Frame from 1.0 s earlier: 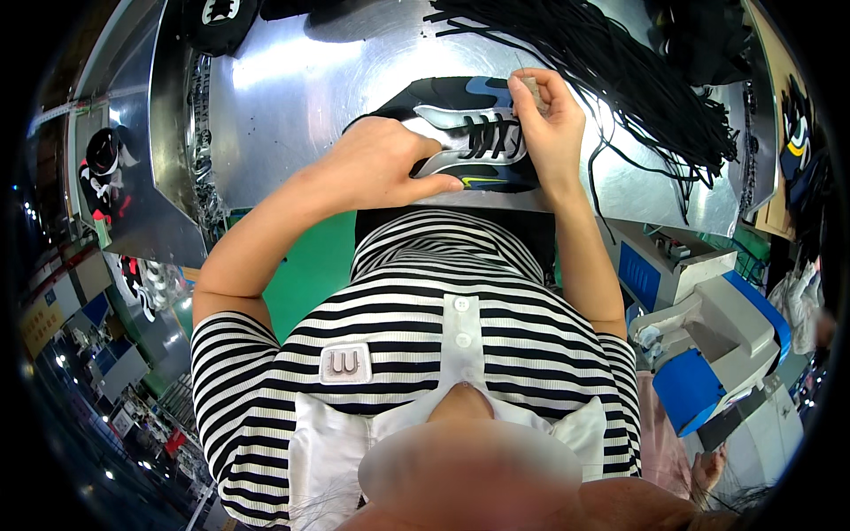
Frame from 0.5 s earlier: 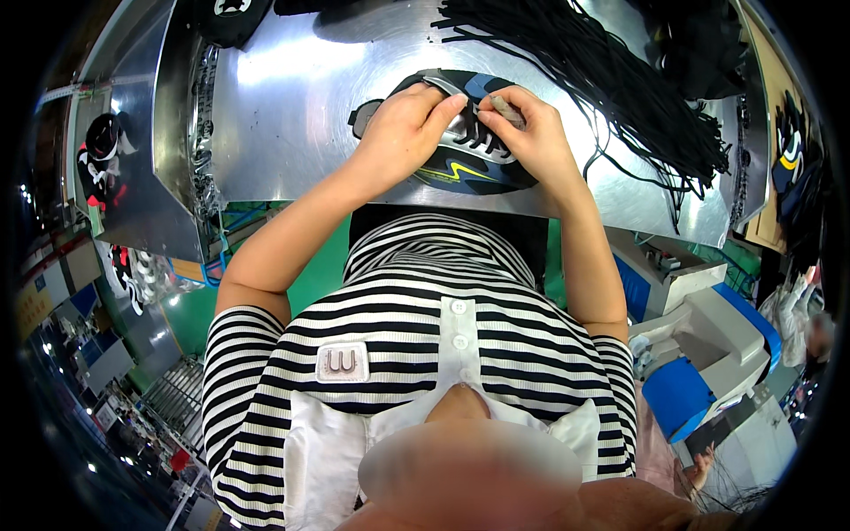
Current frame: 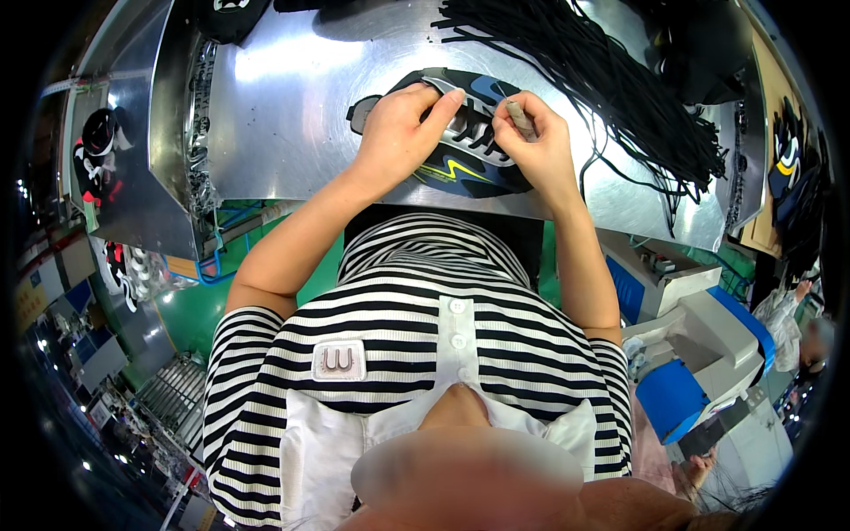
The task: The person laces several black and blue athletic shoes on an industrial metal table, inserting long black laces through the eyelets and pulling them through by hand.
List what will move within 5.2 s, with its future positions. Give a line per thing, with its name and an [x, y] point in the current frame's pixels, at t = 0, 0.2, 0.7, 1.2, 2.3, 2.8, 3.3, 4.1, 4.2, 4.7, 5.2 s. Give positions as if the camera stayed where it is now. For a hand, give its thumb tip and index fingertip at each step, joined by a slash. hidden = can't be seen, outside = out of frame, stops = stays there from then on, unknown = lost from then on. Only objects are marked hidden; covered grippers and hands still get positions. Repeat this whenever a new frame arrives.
black and blue shoe upper: [458, 137] [457, 134] [459, 133] [473, 150] [453, 103] [446, 116] [205, 27] [235, 2] stops
black and blue shoe upper: hidden hidden hidden hidden hidden hidden outside outside outside [353, 100] [379, 126]
small lacing hook tool: [519, 118] [520, 132] [494, 141] [563, 100] [504, 145] [493, 172] [525, 100] outside outside [490, 42] [453, 105]
left hand: [459, 97]/[440, 117] [461, 97]/[440, 118] [467, 95]/[445, 106] [458, 96]/[448, 112] [451, 107]/[458, 88] [437, 133]/[452, 113] [225, 56]/[218, 39] outside outside [466, 166]/[478, 136] [359, 104]/[342, 109]
right hand: [493, 124]/[494, 120] [489, 131]/[495, 124] [479, 149]/[486, 137] [537, 100]/[555, 98] [472, 134]/[479, 122] [468, 174]/[475, 163] [491, 93]/[492, 92] outside outside unknown

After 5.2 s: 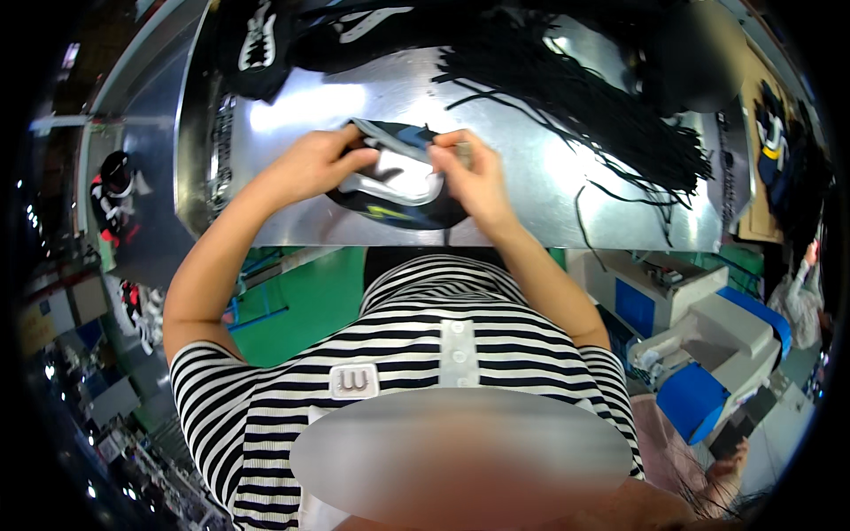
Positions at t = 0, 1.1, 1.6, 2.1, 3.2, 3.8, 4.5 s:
black and blue shoe upper: [396, 175] [405, 156] [412, 159] [402, 198] [397, 136] [412, 150] [431, 147]
small lacing hook tool: [458, 153] [477, 178] [472, 182] [476, 177] [482, 168] [526, 163] hidden
long black shoelace: [448, 234] [462, 218] [448, 212] [449, 229] [452, 189] [471, 200] [478, 209]
left hand: [376, 156]/[360, 161] [436, 169]/[446, 167] [435, 177]/[442, 169] [446, 198]/[444, 181] [421, 159]/[414, 143] [421, 170]/[421, 154] [443, 156]/[430, 148]
right hand: [432, 150]/[434, 149] [448, 174]/[449, 180] [474, 178]/[468, 177] [465, 182]/[470, 180] [451, 170]/[455, 172] [485, 158]/[480, 152] [476, 145]/[484, 134]

